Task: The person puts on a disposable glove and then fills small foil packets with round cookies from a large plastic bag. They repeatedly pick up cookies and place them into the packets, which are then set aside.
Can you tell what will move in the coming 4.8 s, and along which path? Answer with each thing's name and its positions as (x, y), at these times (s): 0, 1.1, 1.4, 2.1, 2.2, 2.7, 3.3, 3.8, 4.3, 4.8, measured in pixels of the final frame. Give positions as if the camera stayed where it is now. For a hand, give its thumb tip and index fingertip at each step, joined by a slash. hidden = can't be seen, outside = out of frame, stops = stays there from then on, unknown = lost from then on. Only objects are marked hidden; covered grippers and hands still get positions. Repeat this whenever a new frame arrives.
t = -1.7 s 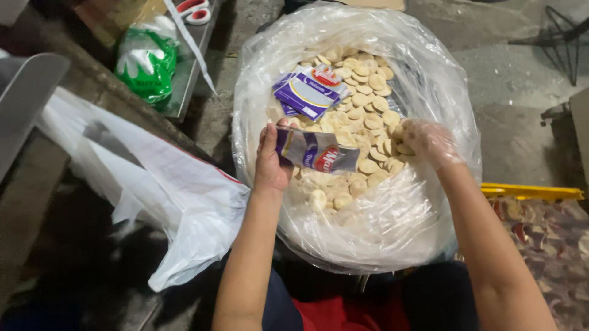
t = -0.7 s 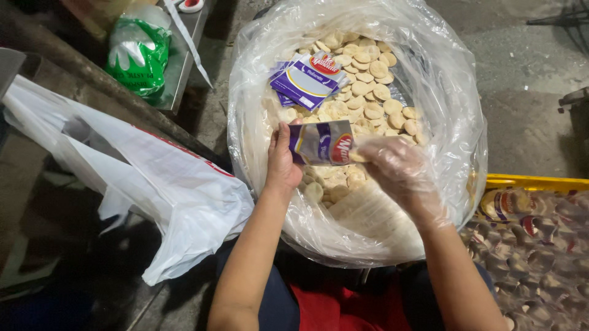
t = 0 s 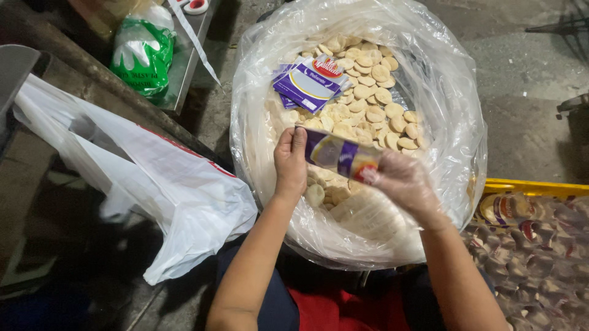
purple foil packet: (339, 156) (325, 137) (329, 135) (335, 137) (334, 135) (356, 153) (325, 127) (332, 126) stops
handful of round cookies: hidden hidden (406, 125) (417, 113) (411, 119) (380, 161) hidden hidden hidden hidden
handful of round cookies: hidden hidden hidden hidden hidden hidden (403, 134) (399, 137) (405, 110) (367, 126)
left hand: (301, 131)/(308, 136) (288, 124)/(297, 119) (288, 122)/(297, 116) (297, 123)/(304, 120) (296, 124)/(302, 122) (319, 135)/(325, 133) (281, 122)/(287, 117) (289, 121)/(295, 117) (292, 120)/(298, 118) (306, 120)/(312, 118)
right hand: (361, 174)/(357, 162) (398, 120)/(397, 114) (401, 120)/(409, 118) (412, 119)/(414, 100) (411, 122)/(408, 105) (379, 166)/(366, 156) (398, 129)/(402, 117) (388, 140)/(404, 138) (399, 124)/(404, 107) (374, 134)/(370, 130)

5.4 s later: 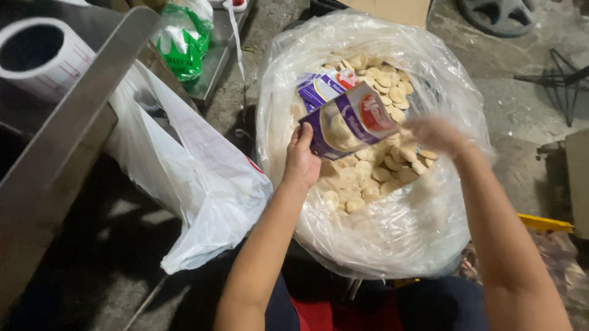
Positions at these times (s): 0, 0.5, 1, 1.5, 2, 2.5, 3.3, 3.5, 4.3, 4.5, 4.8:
purple foil packet: (348, 122) (348, 125) (352, 127) (350, 125) (366, 139) (340, 114) (354, 123) (357, 136) (383, 136) (419, 158) (534, 196)
handful of round cookies: hidden (412, 133) (411, 136) (397, 125) hidden hidden hidden hidden hidden hidden hidden
left hand: (309, 124)/(315, 119) (305, 124)/(311, 119) (308, 125)/(315, 120) (307, 123)/(314, 118) (327, 128)/(334, 123) (302, 119)/(315, 107) (313, 122)/(322, 118) (321, 126)/(331, 120) (346, 154)/(356, 136) (360, 164)/(368, 154) (390, 165)/(389, 153)
right hand: (400, 135)/(401, 130) (409, 131)/(412, 129) (408, 129)/(409, 129) (391, 118)/(391, 119) (393, 138)/(392, 136) (400, 91)/(396, 94) (387, 117)/(381, 109) (381, 132)/(385, 131) (408, 137)/(408, 124) (433, 171)/(435, 157) (526, 201)/(523, 190)

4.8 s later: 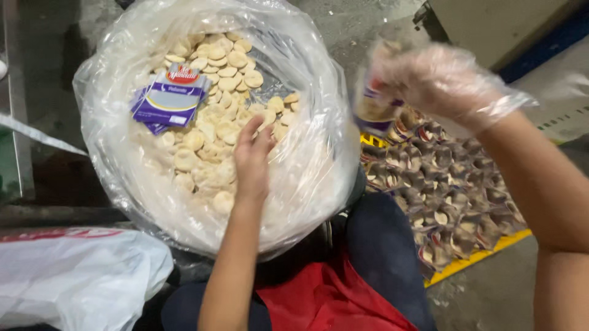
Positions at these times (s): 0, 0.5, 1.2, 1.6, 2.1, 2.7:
purple foil packet: (173, 96) (173, 96) (179, 94) (171, 94) (136, 84) (213, 139)
left hand: (267, 132)/(263, 119) (186, 117)/(180, 114) (178, 111)/(177, 113) (165, 111)/(161, 113) (142, 106)/(142, 105) (204, 158)/(208, 160)
right hand: (376, 98)/(370, 89) (388, 143)/(391, 139) (352, 106)/(349, 96) (253, 142)/(248, 134) (246, 141)/(239, 130) (252, 138)/(253, 118)

